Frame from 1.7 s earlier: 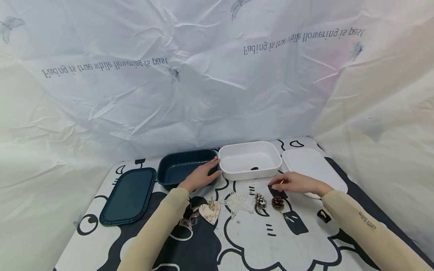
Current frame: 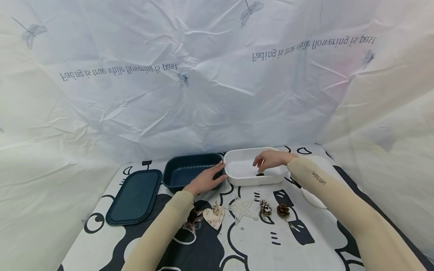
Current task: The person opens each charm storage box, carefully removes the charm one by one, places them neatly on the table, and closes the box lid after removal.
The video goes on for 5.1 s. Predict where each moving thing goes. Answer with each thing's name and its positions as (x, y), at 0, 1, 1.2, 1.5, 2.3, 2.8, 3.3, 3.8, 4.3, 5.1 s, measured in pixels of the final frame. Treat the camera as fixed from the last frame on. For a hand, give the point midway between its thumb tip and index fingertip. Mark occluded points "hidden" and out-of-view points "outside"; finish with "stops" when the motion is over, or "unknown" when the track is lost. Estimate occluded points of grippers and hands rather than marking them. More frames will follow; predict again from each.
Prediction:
dark brown pine cone charm: (260, 175) (260, 174) (260, 174) (261, 173) (257, 155) (260, 150) (282, 153) (300, 157) (303, 172) (303, 195)
right hand: (257, 170) (258, 176) (259, 176) (259, 175) (255, 153) (259, 147) (282, 148) (299, 150) (302, 168) (301, 193)

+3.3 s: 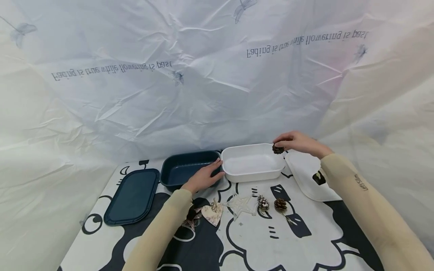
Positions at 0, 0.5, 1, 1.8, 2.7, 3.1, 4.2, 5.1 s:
dark brown pine cone charm: (278, 148) (296, 152) (299, 167) (299, 190) (296, 198) stops
right hand: (277, 143) (294, 145) (298, 163) (297, 187) (294, 196) (294, 196) (298, 198) (301, 194)

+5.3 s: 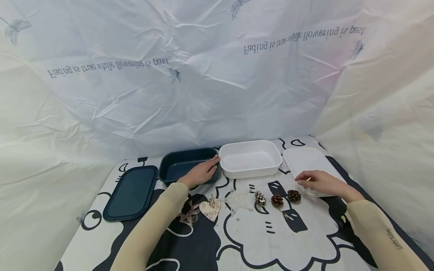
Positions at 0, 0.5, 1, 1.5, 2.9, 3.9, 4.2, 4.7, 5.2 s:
dark teal box lid: (131, 193) (131, 193) (131, 193) (131, 193) (132, 193) (130, 192) (127, 188) (119, 176) (129, 160)
left hand: (219, 164) (191, 156) (130, 161) (81, 173) (106, 201) unknown
right hand: (299, 184) (290, 154) (245, 139) (198, 156) (153, 207) (146, 206) (143, 205) (139, 195) (148, 179)

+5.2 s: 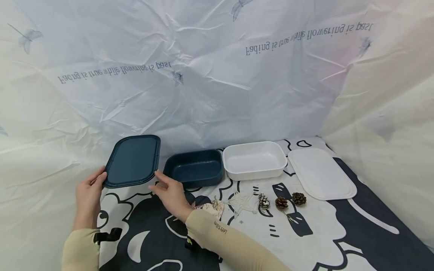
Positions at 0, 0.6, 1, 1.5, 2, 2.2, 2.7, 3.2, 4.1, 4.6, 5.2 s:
dark teal box lid: (132, 161) (155, 156) (165, 161) (175, 173) (184, 175) (188, 170) (197, 166) (197, 163) (203, 162) (186, 147) (180, 140)
left hand: (102, 170) (127, 161) (137, 160) (147, 164) (151, 163) (151, 167) (170, 186) (173, 181) (168, 177) (149, 154) (140, 143)
right hand: (151, 180) (180, 158) (199, 149) (209, 155) (217, 158) (224, 158) (227, 152) (230, 150) (235, 142) (234, 143) (223, 146)

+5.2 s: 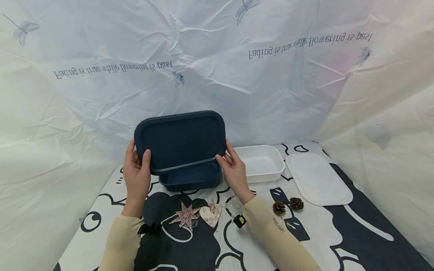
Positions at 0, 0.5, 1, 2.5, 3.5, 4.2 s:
dark teal box lid: (180, 142) (178, 141) (182, 143) (191, 165) stops
left hand: (139, 144) (139, 138) (148, 141) (162, 162) (164, 166) (164, 166)
right hand: (223, 149) (215, 148) (213, 149) (213, 164) (214, 173) unknown

